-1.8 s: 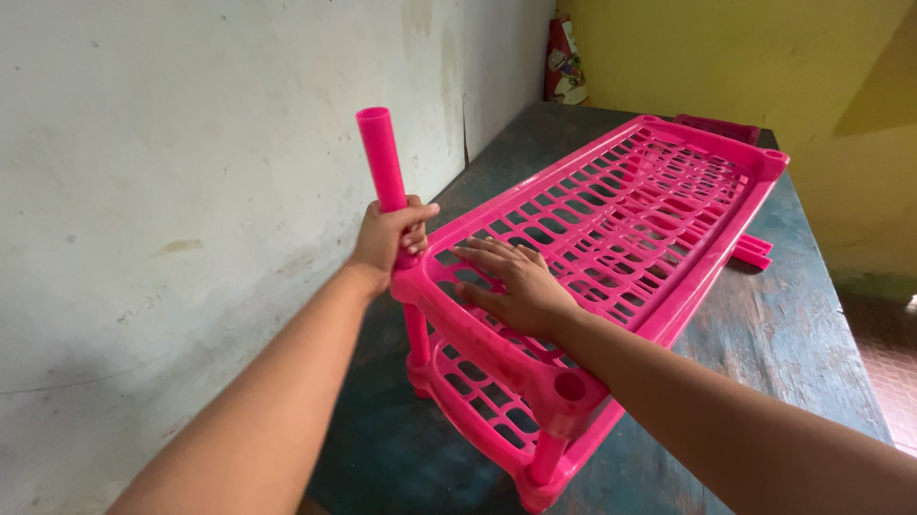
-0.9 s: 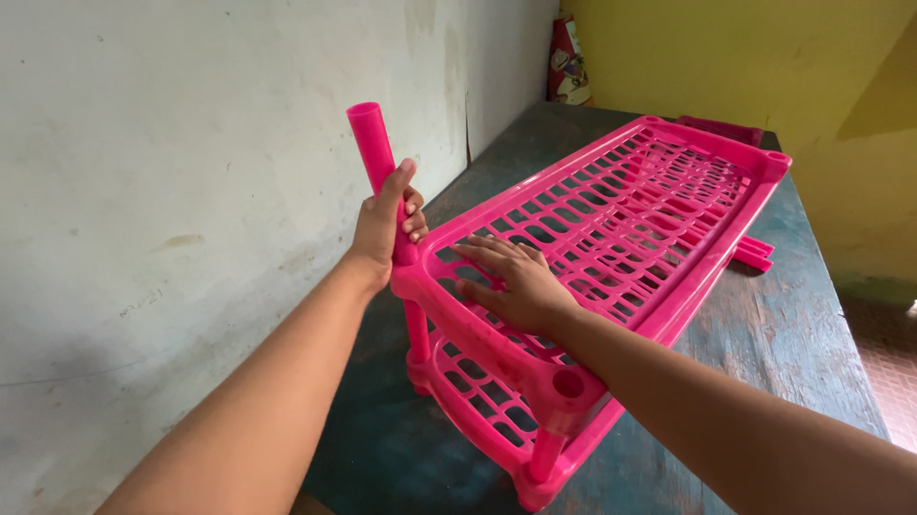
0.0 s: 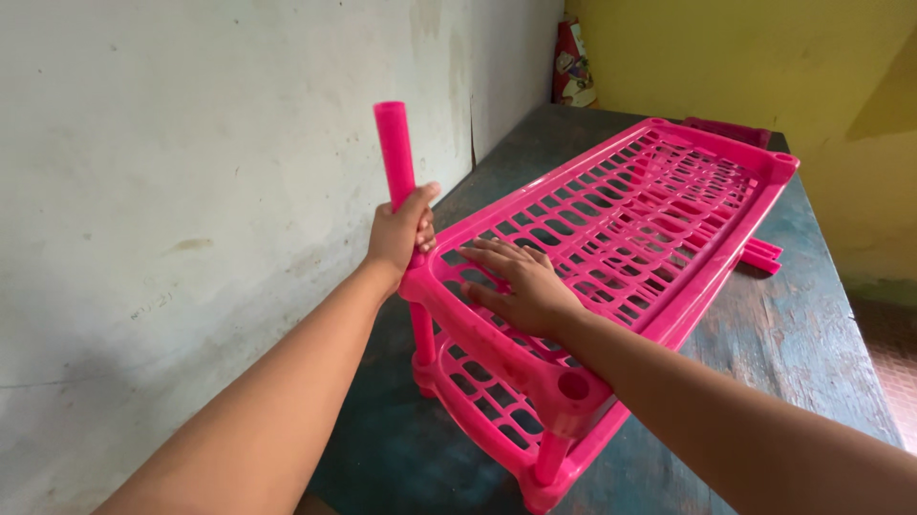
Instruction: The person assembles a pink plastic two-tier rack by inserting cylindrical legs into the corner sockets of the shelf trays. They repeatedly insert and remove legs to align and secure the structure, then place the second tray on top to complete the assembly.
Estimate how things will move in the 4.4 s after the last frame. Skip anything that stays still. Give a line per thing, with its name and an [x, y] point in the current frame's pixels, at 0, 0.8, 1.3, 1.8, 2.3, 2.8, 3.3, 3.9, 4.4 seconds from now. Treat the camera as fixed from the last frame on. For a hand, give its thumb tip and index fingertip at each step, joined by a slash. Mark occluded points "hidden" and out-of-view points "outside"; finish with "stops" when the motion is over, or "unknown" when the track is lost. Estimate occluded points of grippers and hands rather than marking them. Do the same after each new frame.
left hand: [435, 186]/[417, 224] [436, 179]/[429, 214] [430, 197]/[423, 224] [427, 195]/[425, 224] [431, 200]/[415, 224] [427, 199]/[424, 216] [424, 180]/[423, 213] [436, 171]/[425, 204] [452, 192]/[439, 221]
right hand: [464, 292]/[462, 249] [464, 293]/[461, 249] [462, 292]/[460, 249] [464, 292]/[460, 249] [463, 290]/[460, 247] [463, 289]/[460, 247] [463, 289]/[461, 247] [465, 290]/[463, 246] [506, 279]/[499, 251]

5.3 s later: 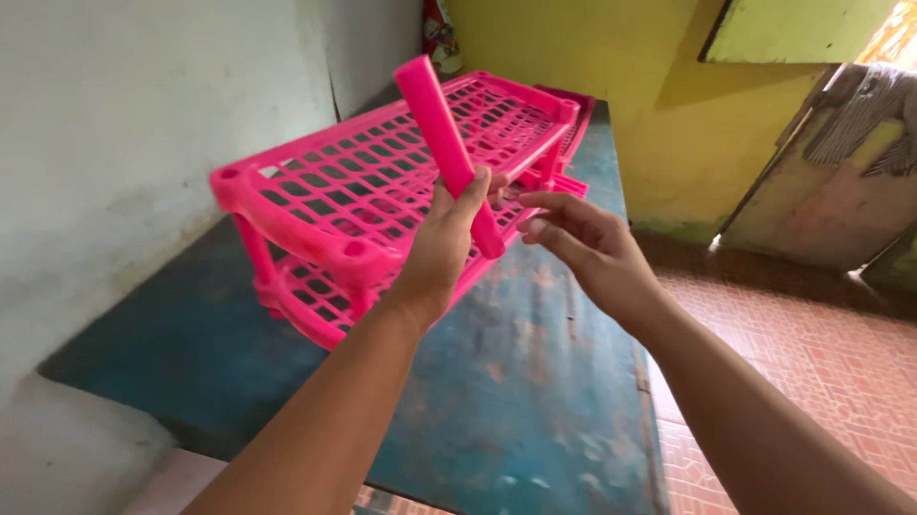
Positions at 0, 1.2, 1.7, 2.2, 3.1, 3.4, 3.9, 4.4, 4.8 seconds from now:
pink plastic tube leg: [453, 160] [661, 238] [761, 199] [745, 167] [615, 141] [585, 153] [559, 179] [549, 188] [555, 186]
left hand: [476, 173]/[492, 168] [700, 253]/[680, 245] [725, 235]/[712, 226] [708, 204]/[700, 200] [613, 151]/[605, 149] [598, 150]/[589, 149] [585, 153]/[577, 153] stops
right hand: [534, 226]/[517, 201] [719, 289]/[703, 273] [807, 230]/[782, 228] [778, 184]/[761, 198] [634, 147]/[628, 160] [604, 160]/[599, 167] [576, 187]/[574, 189] [571, 203]/[571, 207] [577, 197]/[572, 200]

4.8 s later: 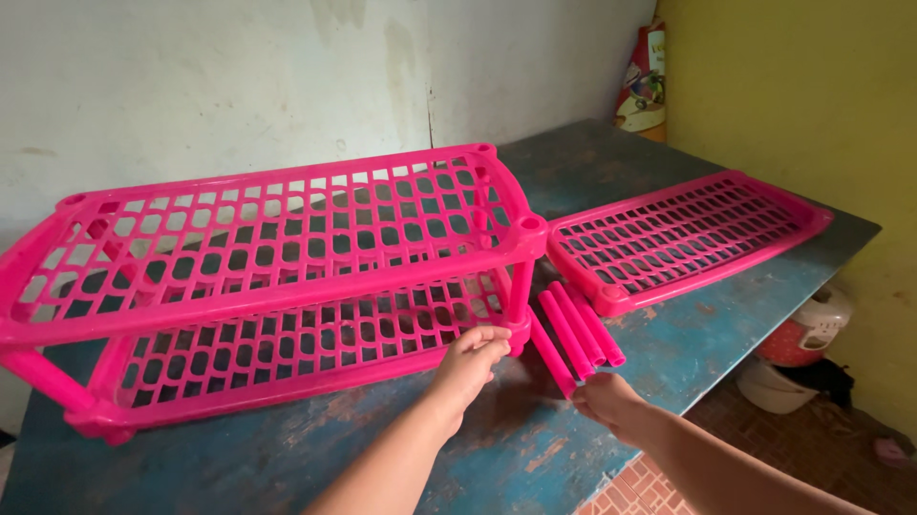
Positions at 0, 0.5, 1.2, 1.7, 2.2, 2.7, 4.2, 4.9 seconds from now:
pink plastic tube leg: [550, 353] [542, 355] [543, 339] [556, 334] [571, 329] [574, 319] stops
left hand: [504, 346]/[509, 336] [500, 347]/[504, 337] [493, 332]/[499, 326] [510, 314]/[516, 306] [509, 314]/[513, 307] [505, 319]/[508, 313] [510, 319]/[513, 313] [524, 294]/[526, 286]
right hand: [572, 393]/[572, 390] [559, 417]/[545, 385] [563, 421]/[557, 374] [583, 411]/[563, 370] [590, 404]/[566, 363] [587, 399]/[564, 355] [574, 385]/[561, 355] [563, 347]/[559, 305]

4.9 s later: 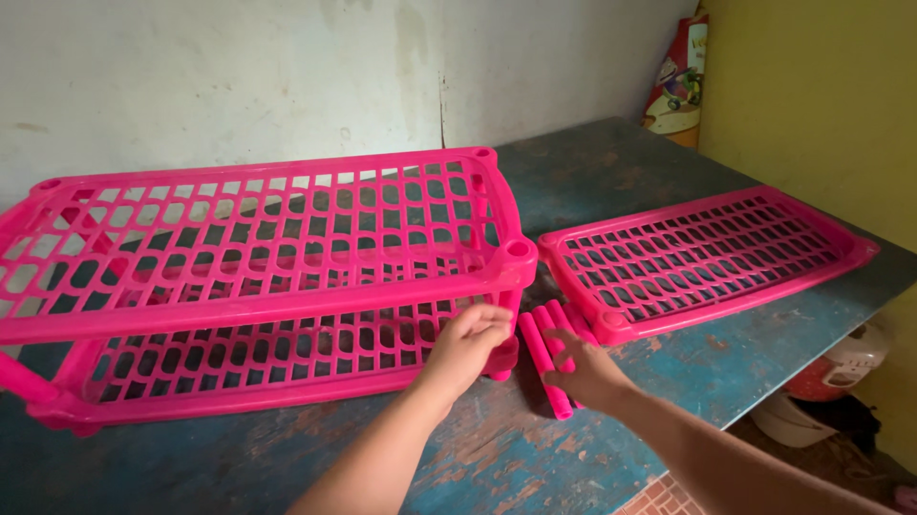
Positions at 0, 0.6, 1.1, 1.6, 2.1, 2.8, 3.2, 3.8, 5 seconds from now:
pink two-tier plastic rack: [266, 279] [272, 279] [268, 271] [265, 265] [269, 262] [271, 251] [271, 248] [266, 254] [258, 263]
left hand: [504, 327]/[509, 317] [512, 292]/[481, 249] [503, 273]/[475, 232] [514, 274]/[458, 241] [526, 262]/[460, 243] [528, 245]/[461, 232] [530, 242]/[465, 226] [529, 238]/[464, 222] [526, 246]/[470, 220]
right hand: [550, 381]/[551, 334] [493, 297]/[484, 275] [488, 279]/[479, 259] [479, 271]/[480, 267] [489, 255]/[485, 261] [498, 249]/[494, 259] [497, 241]/[487, 254] [496, 248]/[487, 253] [483, 250]/[485, 265]

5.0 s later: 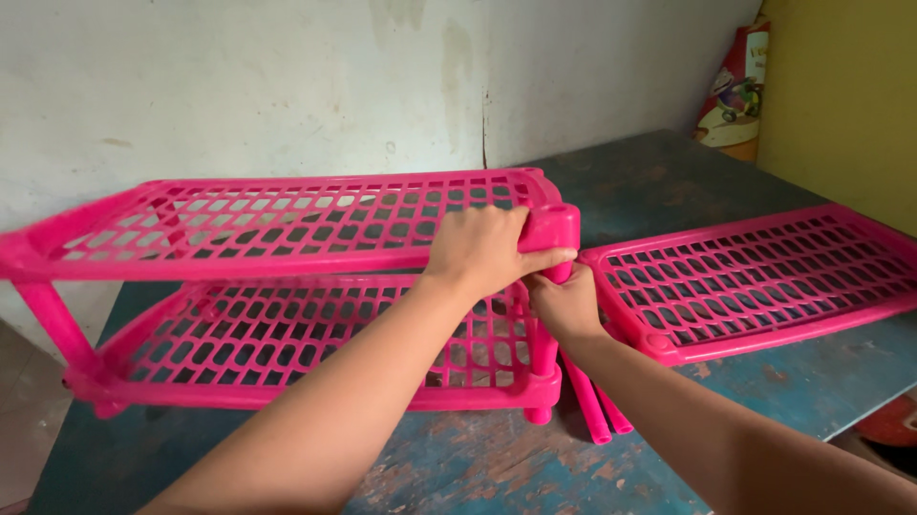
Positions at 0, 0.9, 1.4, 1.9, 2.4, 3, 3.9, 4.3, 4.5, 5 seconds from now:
pink two-tier plastic rack: [304, 269] [297, 292] [325, 280] [338, 285] [312, 278] [312, 268] [335, 265] [341, 259] [346, 255] [350, 257]
left hand: [571, 263]/[512, 233] [572, 322]/[518, 277] [569, 323]/[517, 272] [569, 327]/[511, 270] [565, 326]/[510, 286] [560, 317]/[507, 282] [565, 204]/[536, 182] [561, 233]/[519, 180] [562, 234]/[515, 180] [545, 238]/[504, 177]
right hand: [525, 266]/[526, 281] [527, 327]/[525, 314] [533, 348]/[533, 327] [574, 354]/[564, 343] [577, 332]/[558, 312] [576, 322]/[559, 306] [598, 255]/[583, 236] [570, 238]/[561, 218] [552, 241]/[545, 218] [529, 240]/[523, 213]

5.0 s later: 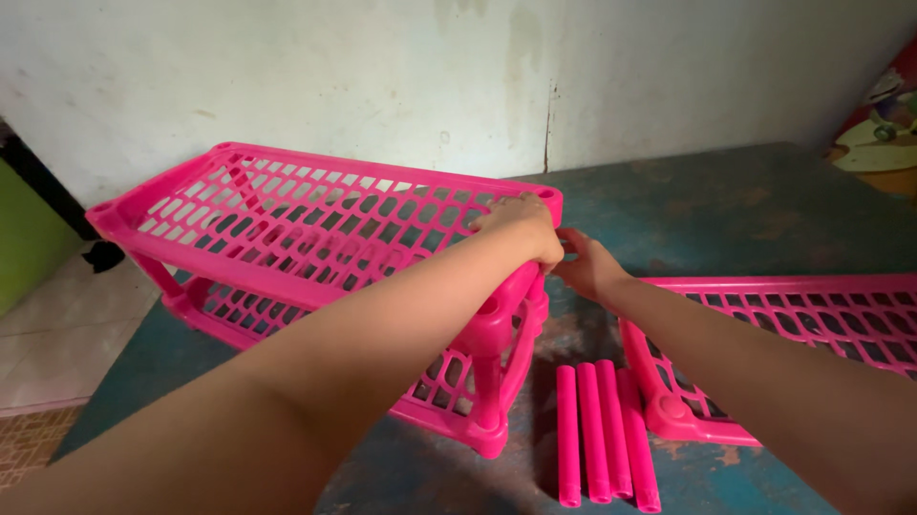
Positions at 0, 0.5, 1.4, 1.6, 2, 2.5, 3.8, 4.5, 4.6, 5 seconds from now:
pink two-tier plastic rack: [337, 263] [333, 264] [335, 258] [327, 256] [338, 253] [343, 248] [343, 245] [345, 247] [346, 251] [347, 256]
left hand: [546, 273]/[518, 197] [534, 272]/[514, 210] [516, 260]/[503, 215] [509, 254]/[494, 218] [507, 257]/[497, 219] [510, 263]/[501, 223] [521, 243]/[509, 194] [520, 249]/[510, 212] [521, 252]/[512, 212] [529, 272]/[524, 230]
right hand: [545, 266]/[548, 233] [539, 242]/[538, 222] [498, 228]/[485, 217] [489, 219]/[480, 202] [486, 223]/[482, 205] [504, 231]/[490, 209] [502, 218]/[506, 208] [517, 245]/[521, 239] [517, 248]/[520, 241] [532, 246]/[531, 241]

